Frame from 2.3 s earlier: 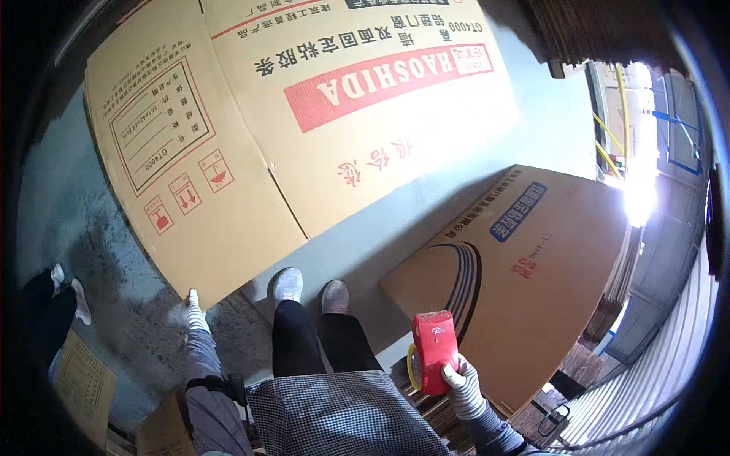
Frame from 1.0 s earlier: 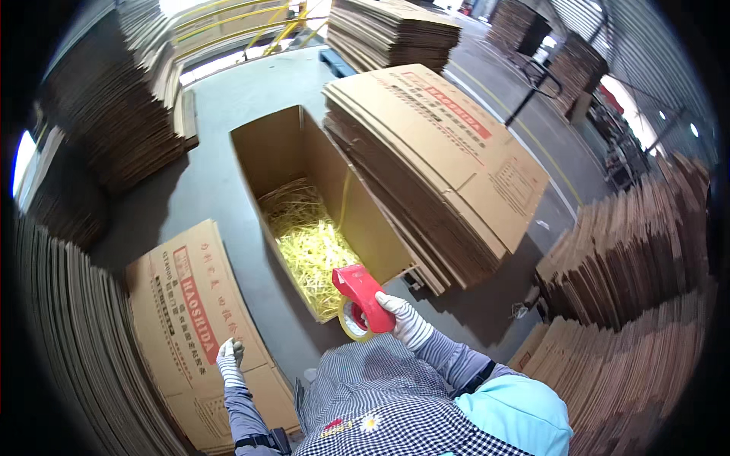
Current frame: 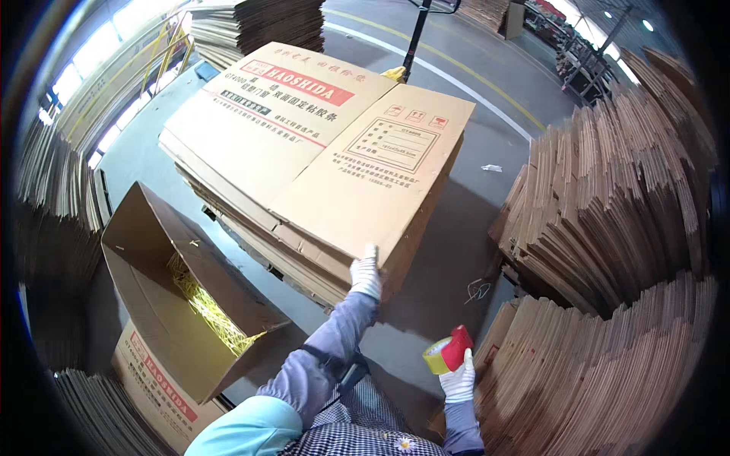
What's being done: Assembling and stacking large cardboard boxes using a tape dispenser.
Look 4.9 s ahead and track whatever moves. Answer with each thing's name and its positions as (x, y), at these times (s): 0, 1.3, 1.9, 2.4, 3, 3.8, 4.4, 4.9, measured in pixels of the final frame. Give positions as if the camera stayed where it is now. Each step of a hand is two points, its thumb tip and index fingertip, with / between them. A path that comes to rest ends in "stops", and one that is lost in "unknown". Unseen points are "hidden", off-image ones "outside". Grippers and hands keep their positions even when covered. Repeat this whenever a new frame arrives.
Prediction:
red tape dispenser: (449, 351) (466, 236) (318, 286) (293, 300) (297, 261) (333, 197) (438, 245) (401, 277)
flattened HAOSHIDA cardboard box: (319, 135) (245, 252) (242, 273) stops
left hand: (367, 246)/(369, 251) (256, 414)/(243, 418) (255, 304)/(287, 272) (263, 304)/(272, 288) (215, 347)/(204, 354) (211, 342)/(214, 332) (396, 239)/(390, 229) (371, 275)/(381, 264)
right hand: (470, 348)/(456, 339) (473, 222)/(469, 226) (349, 295)/(329, 277) (312, 302)/(299, 286) (291, 264)/(300, 248) (329, 226)/(328, 220) (441, 238)/(445, 241) (420, 278)/(410, 264)

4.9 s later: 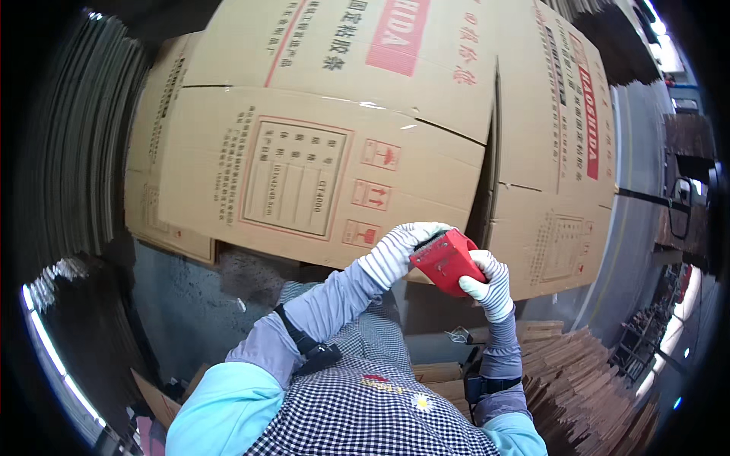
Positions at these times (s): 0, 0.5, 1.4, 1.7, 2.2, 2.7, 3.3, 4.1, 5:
red tape dispenser: (448, 261) (357, 271) (439, 270) (450, 197) (439, 193) (427, 194) (419, 296) hidden (440, 211)
flattened HAOSHIDA cardboard box: (336, 85) (336, 85) (348, 104) (362, 96) (349, 104) (354, 94) (346, 72) (435, 97) (657, 103)
left hand: (435, 230)/(450, 233) (249, 227)/(239, 220) (246, 210)/(253, 212) (264, 221)/(246, 221) (262, 210)/(266, 207) (379, 246)/(384, 242) (198, 171)/(186, 168) (337, 139)/(324, 128) unknown
right hand: (459, 282)/(465, 263) (355, 282)/(381, 271) (440, 270)/(457, 261) (437, 219)/(452, 204) (430, 222)/(445, 202) (415, 223)/(431, 209) (424, 284)/(424, 285) (513, 312)/(511, 291) (463, 205)/(450, 197)

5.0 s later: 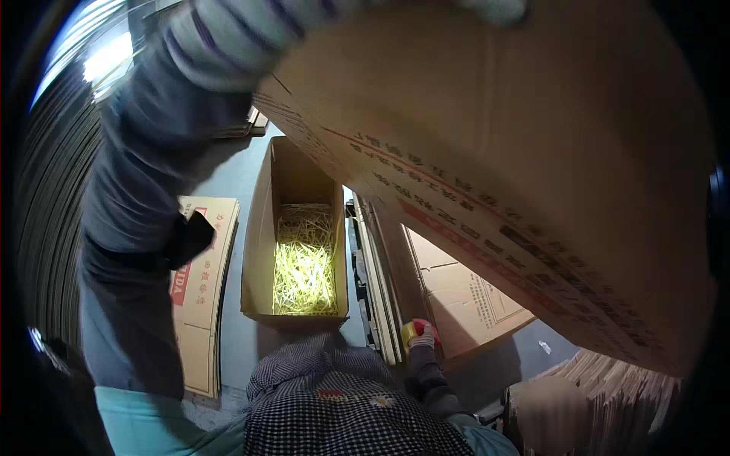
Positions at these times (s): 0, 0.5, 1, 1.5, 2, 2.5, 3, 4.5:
red tape dispenser: (417, 334) (418, 321) (419, 305) (420, 284) (337, 282) (360, 275) (427, 285) (421, 348)
flattened HAOSHIDA cardboard box: (490, 160) (385, 128) (335, 208) (318, 246) stops
right hand: (434, 322)/(422, 321) (489, 241)/(486, 234) (490, 289)/(482, 288) (432, 281)/(425, 286) (345, 285)/(350, 286) (355, 271)/(370, 272) (418, 282)/(434, 280) (436, 365)/(434, 346)

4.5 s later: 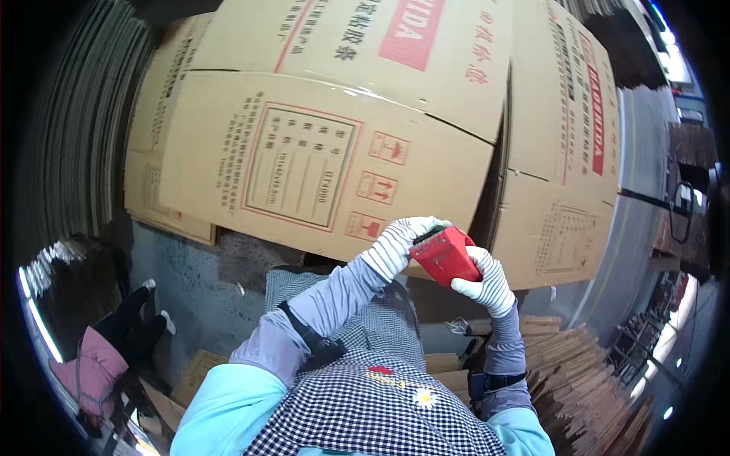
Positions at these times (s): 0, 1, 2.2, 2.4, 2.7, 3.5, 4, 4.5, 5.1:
red tape dispenser: (446, 255) (436, 278) (500, 244) (473, 242) (483, 241) hidden hidden hidden hidden
flattened HAOSHIDA cardboard box: (348, 85) (351, 96) (358, 108) (361, 93) (359, 94) (192, 150) (192, 138) (184, 134) (186, 141)
left hand: (428, 223)/(444, 224) (240, 199)/(248, 202) (240, 188)/(234, 198) (345, 212)/(345, 208) (359, 227)/(367, 221) (195, 207)/(201, 201) (203, 194)/(206, 191) (205, 214)/(210, 213) (206, 203)/(212, 200)
right hand: (454, 286)/(461, 258) (425, 283)/(447, 282) (490, 243)/(492, 249) (468, 240)/(468, 243) (487, 226)/(474, 227) (273, 162)/(276, 160) (284, 167)/(287, 166) (281, 185)/(289, 180) (273, 168)/(279, 164)

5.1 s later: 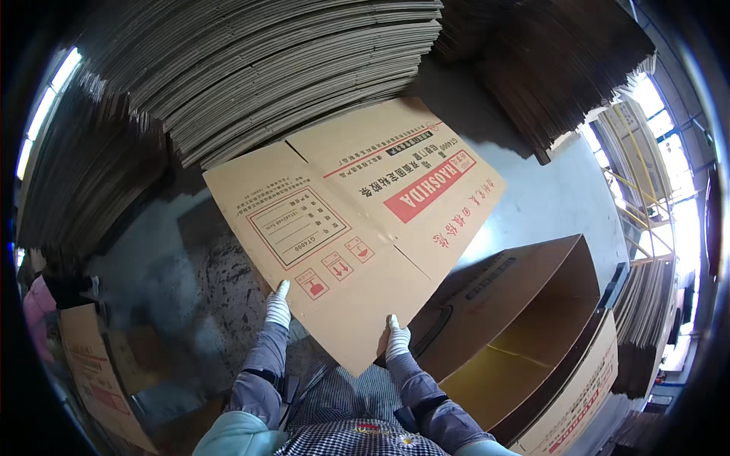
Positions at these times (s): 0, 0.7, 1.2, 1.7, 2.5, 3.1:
red tape dispenser: hidden (467, 355) (477, 374) (531, 366) outside outside
flattened HAOSHIDA cardboard box: (359, 211) (380, 219) (374, 214) (480, 163) stops
flattened HAOSHIDA cardboard box: (579, 393) (579, 393) (579, 393) (579, 393) (603, 363) (626, 358)
left hand: (289, 282)/(291, 283) (321, 367)/(313, 372) (308, 364)/(303, 365) (464, 271)/(462, 277) (506, 416)/(495, 423) (544, 370)/(532, 372)
right hand: (395, 316)/(395, 316) (470, 349)/(468, 353) (486, 370)/(477, 375) (544, 377)/(523, 367) outside outside

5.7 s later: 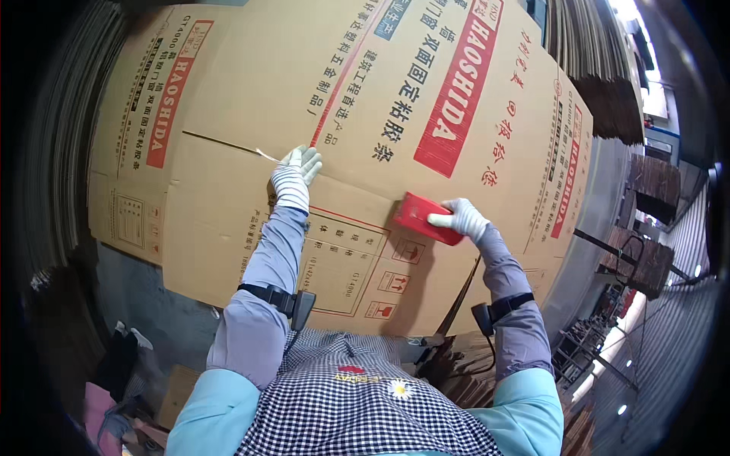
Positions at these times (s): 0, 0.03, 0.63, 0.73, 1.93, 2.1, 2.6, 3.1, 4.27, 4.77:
red tape dispenser: (428, 219) (441, 225) (476, 237) (480, 260) (395, 324) (362, 316) (375, 319) (412, 299) (438, 268) (408, 313)
flattened HAOSHIDA cardboard box: (359, 148) (359, 148) (359, 148) (359, 148) (359, 148) (359, 148) (342, 156) (336, 156) (370, 168) (366, 142)
left hand: (295, 153)/(303, 150) (295, 152)/(303, 149) (229, 142)/(207, 135) (299, 155)/(277, 131) (340, 285)/(343, 277) (253, 278)/(247, 270) (231, 248)/(237, 252) (211, 253)/(219, 251) (410, 326)/(403, 330) (224, 226)/(194, 220)
right hand: (425, 219)/(431, 212) (439, 224)/(445, 218) (471, 235)/(484, 237) (481, 259)/(490, 264) (401, 337)/(411, 320) (364, 327)/(379, 309) (380, 333)/(395, 320) (413, 304)/(420, 295) (422, 286)/(432, 273) (415, 300)/(407, 302)

